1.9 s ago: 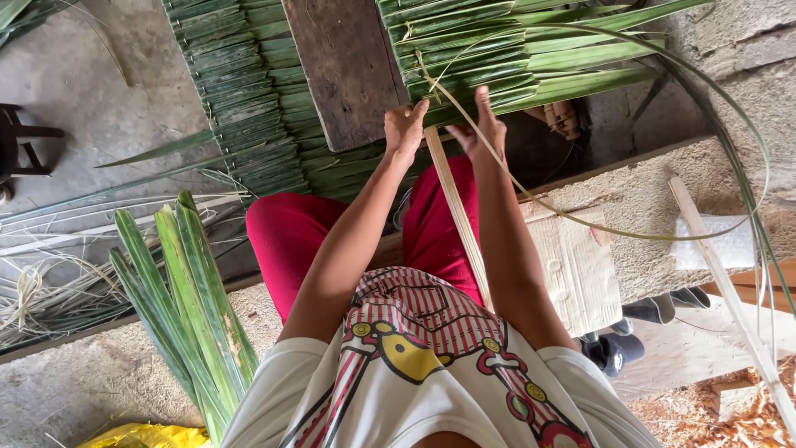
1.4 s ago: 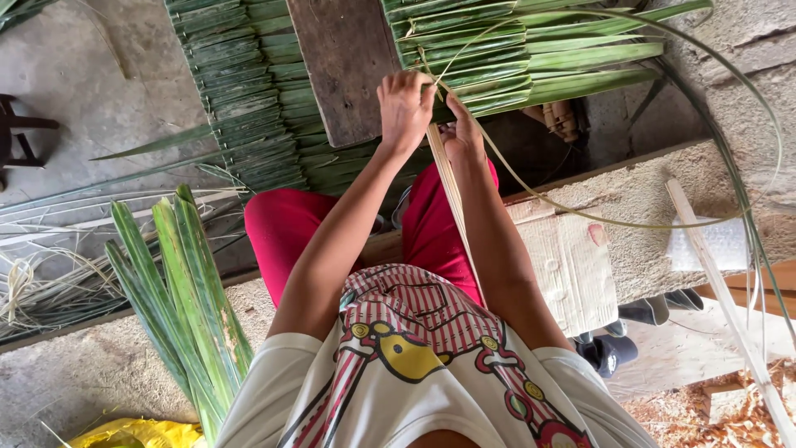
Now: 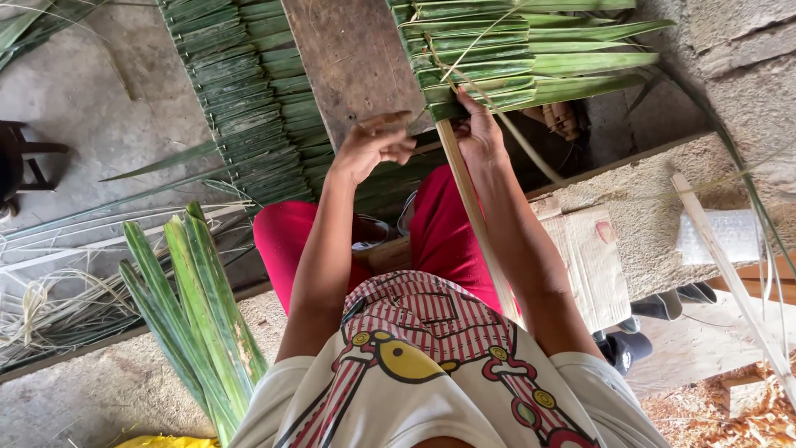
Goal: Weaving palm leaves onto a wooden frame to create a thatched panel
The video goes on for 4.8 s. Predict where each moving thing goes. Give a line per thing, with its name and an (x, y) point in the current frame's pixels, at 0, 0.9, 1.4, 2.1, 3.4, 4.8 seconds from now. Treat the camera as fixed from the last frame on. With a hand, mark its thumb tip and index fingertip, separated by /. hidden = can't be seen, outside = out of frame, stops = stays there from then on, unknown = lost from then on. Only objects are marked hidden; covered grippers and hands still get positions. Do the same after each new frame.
long thin stitching strip: (529, 149) (613, 218) (617, 233) (593, 127) (469, 45) (484, 51)
left hand: (408, 136)/(408, 115) (424, 117)/(421, 123) (424, 119)/(430, 120) (435, 117)/(430, 119) outside (419, 87)/(435, 87)
right hand: (454, 83)/(457, 97) (452, 95)/(454, 106) (451, 100)/(453, 107) (441, 109)/(450, 123) (444, 115)/(454, 119) (450, 120)/(443, 130)

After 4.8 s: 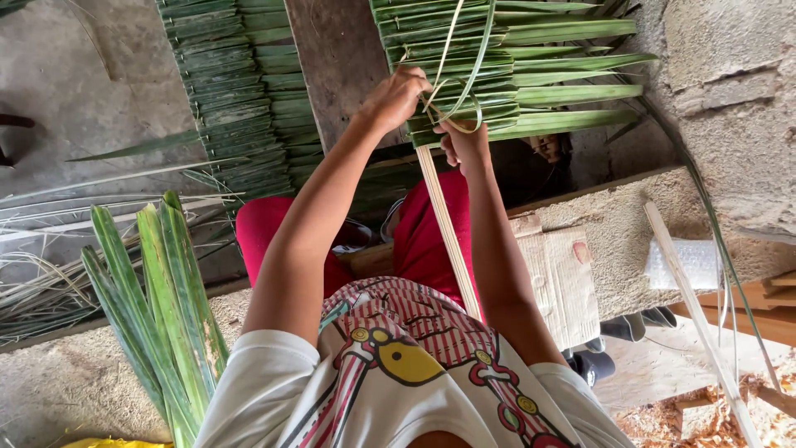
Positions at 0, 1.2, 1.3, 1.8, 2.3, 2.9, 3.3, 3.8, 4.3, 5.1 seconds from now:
long thin stitching strip: (479, 62) (477, 63) (477, 62) (475, 65) (478, 65) (518, 233) (583, 200) (595, 191) (594, 215) (530, 220)
left hand: (416, 89)/(431, 91) (401, 89)/(422, 78) (394, 101)/(407, 94) (428, 126)/(430, 114) (428, 127)/(424, 125) (520, 255)/(534, 254) (479, 196)/(493, 179) (502, 250)/(496, 256) (498, 275)/(491, 280) (299, 215)/(311, 199)
right hand: (442, 122)/(436, 132) (444, 97)/(451, 75) (441, 96)/(451, 87) (429, 116)/(434, 113) (435, 144)/(444, 87) (445, 110)/(438, 88) (451, 106)/(440, 86) (449, 105)/(439, 85) (446, 97)/(438, 80) (457, 133)/(460, 134)

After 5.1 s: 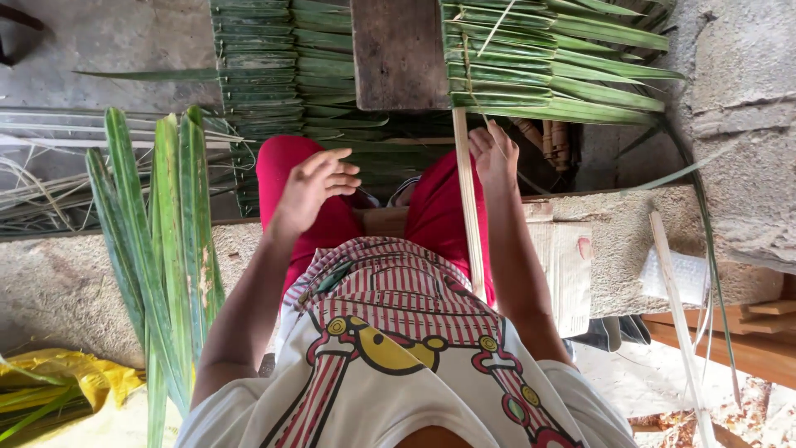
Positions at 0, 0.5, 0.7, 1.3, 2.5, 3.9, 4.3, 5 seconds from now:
palm leaf panel on a wooden slat: (529, 57) (548, 37) (539, 29) outside (499, 3) (529, 31) (528, 47) (523, 64)
long green palm leaf: (141, 243) (141, 243) (141, 243) (141, 243) (148, 324) (125, 258) (288, 135) (341, 116)
left hand: (334, 162)/(348, 151) (294, 160)/(320, 155) (292, 161)/(317, 155) (284, 160)/(311, 153) (126, 287)/(105, 288) (212, 235)/(198, 214) (384, 138)/(383, 118) (410, 125)/(411, 101)
right hand: (493, 119)/(492, 124) (501, 77)/(478, 104) (480, 77)/(463, 103) (493, 113)/(473, 106) (484, 124)/(476, 117) (478, 123)/(476, 121) (473, 128)/(474, 122) (476, 109)/(475, 119)

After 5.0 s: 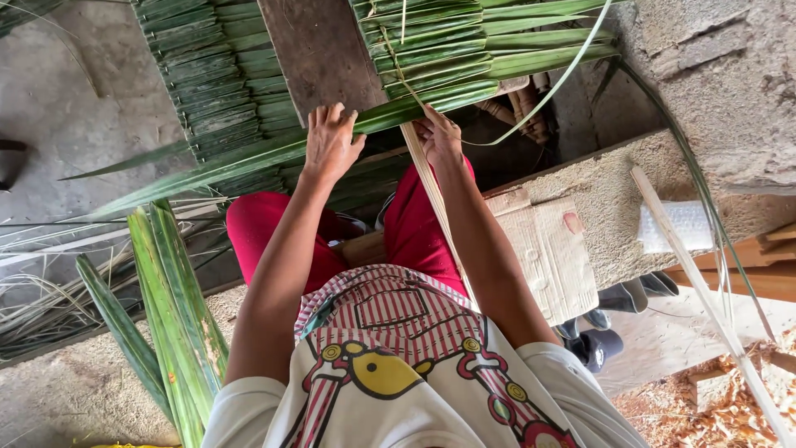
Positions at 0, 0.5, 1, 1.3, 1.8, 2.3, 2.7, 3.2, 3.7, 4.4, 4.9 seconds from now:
palm leaf panel on a wooden slat: (458, 44) (457, 47) (458, 48) (455, 42) (450, 49) (446, 46) (442, 35) (442, 40) (443, 42) (446, 44) (450, 45)
long green palm leaf: (292, 147) (321, 153) (402, 112) (437, 108) (469, 99) (459, 90) (461, 109) (454, 84) (450, 70) (453, 68) (464, 71)
left hand: (361, 137)/(354, 114) (388, 135)/(370, 121) (407, 107)/(397, 124) (400, 103)/(392, 127) (397, 102)/(392, 118) (397, 104)/(394, 121) (384, 116)/(403, 120) (378, 112)/(410, 119) (375, 105)/(400, 116) (390, 90)/(366, 110) (369, 57)/(366, 52)
right hand: (425, 101)/(428, 110) (421, 103)/(427, 116) (418, 107)/(420, 117) (418, 104)/(420, 117) (476, 78)/(447, 110) (460, 76)/(457, 98) (464, 93)/(457, 113) (459, 70)/(455, 90) (458, 62)/(453, 81) (432, 74)/(430, 91) (406, 88)/(410, 100)

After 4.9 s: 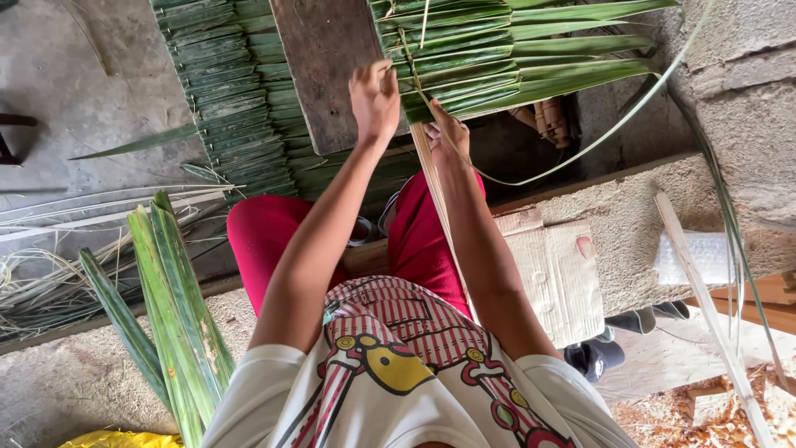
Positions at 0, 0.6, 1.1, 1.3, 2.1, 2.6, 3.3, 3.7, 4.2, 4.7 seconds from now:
palm leaf panel on a wooden slat: (483, 56) (486, 56) (487, 49) (486, 47) (485, 44) (482, 20) (468, 17) outside (466, 23) (457, 44)
long thin stitching strip: (609, 133) (624, 169) (539, 179) (507, 223) (539, 153) (583, 256) (601, 235) stops
long green palm leaf: (498, 96) (502, 97) (500, 91) (499, 90) (502, 93) (504, 98) (496, 124) (508, 119) (506, 129) (497, 135)
palm leaf with brown spots: (195, 309) (195, 309) (195, 309) (195, 309) (195, 309) (195, 309) (195, 309) (195, 309) (195, 309) (230, 347)
left hand: (395, 70)/(392, 64) (430, 24)/(427, 25) (423, 85)/(409, 91) (426, 87)/(413, 97) (429, 90)/(424, 92) (367, 124)/(360, 105) (223, 264)/(223, 259) (229, 271)/(229, 266) (159, 355)/(159, 344) (210, 345)/(202, 344)
right hand: (432, 99)/(435, 111) (433, 99)/(444, 111) (435, 90)/(437, 99) (435, 91)/(431, 102) (434, 95)/(435, 100) (450, 106)/(436, 115) (438, 147)/(422, 147) (448, 143)/(439, 139) (443, 143)/(430, 143) (437, 144)/(427, 147)

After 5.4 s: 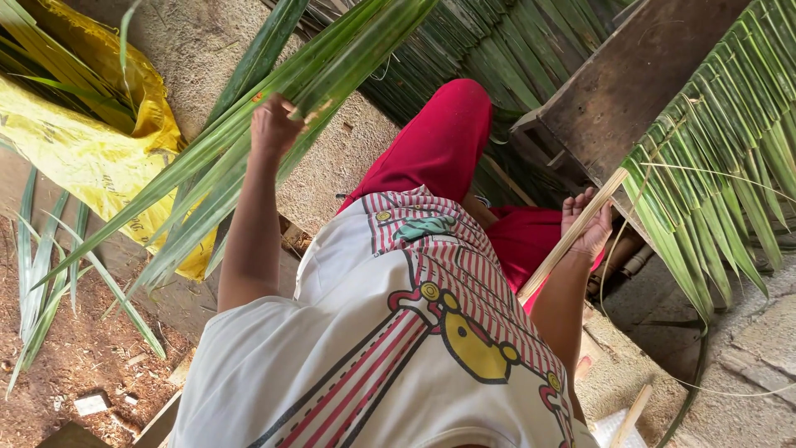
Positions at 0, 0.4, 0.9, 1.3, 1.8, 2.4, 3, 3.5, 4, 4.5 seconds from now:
palm leaf panel on a wooden slat: (728, 168) (722, 168) (701, 194) (681, 204) (683, 213) (675, 209) (665, 207) (663, 204) (655, 207) (670, 206)
long green palm leaf: (659, 236) (658, 233) (664, 233) (662, 227) (676, 241) hidden hidden hidden hidden hidden
palm leaf with brown spots: (292, 124) (273, 89) (378, 65) (451, 57) (501, 81) (505, 99) (521, 113) (520, 125) (548, 168) (613, 229)
left hand: (306, 118)/(294, 110) (281, 64)/(283, 45) (436, 83)/(459, 66) (517, 97)/(534, 86) (577, 140)/(593, 133) (590, 159)/(607, 148) (581, 153)/(589, 154) (618, 193)/(584, 181) (614, 189)/(578, 178) (613, 186)/(586, 183)
right hand: (612, 198)/(598, 192) (611, 198)/(594, 186) (597, 203)/(591, 192) (586, 201)/(592, 191) (591, 208)/(600, 200) (628, 196)/(613, 193) (620, 187)/(605, 199) (610, 187)/(597, 200) (601, 187)/(590, 200) (617, 200)/(598, 206)

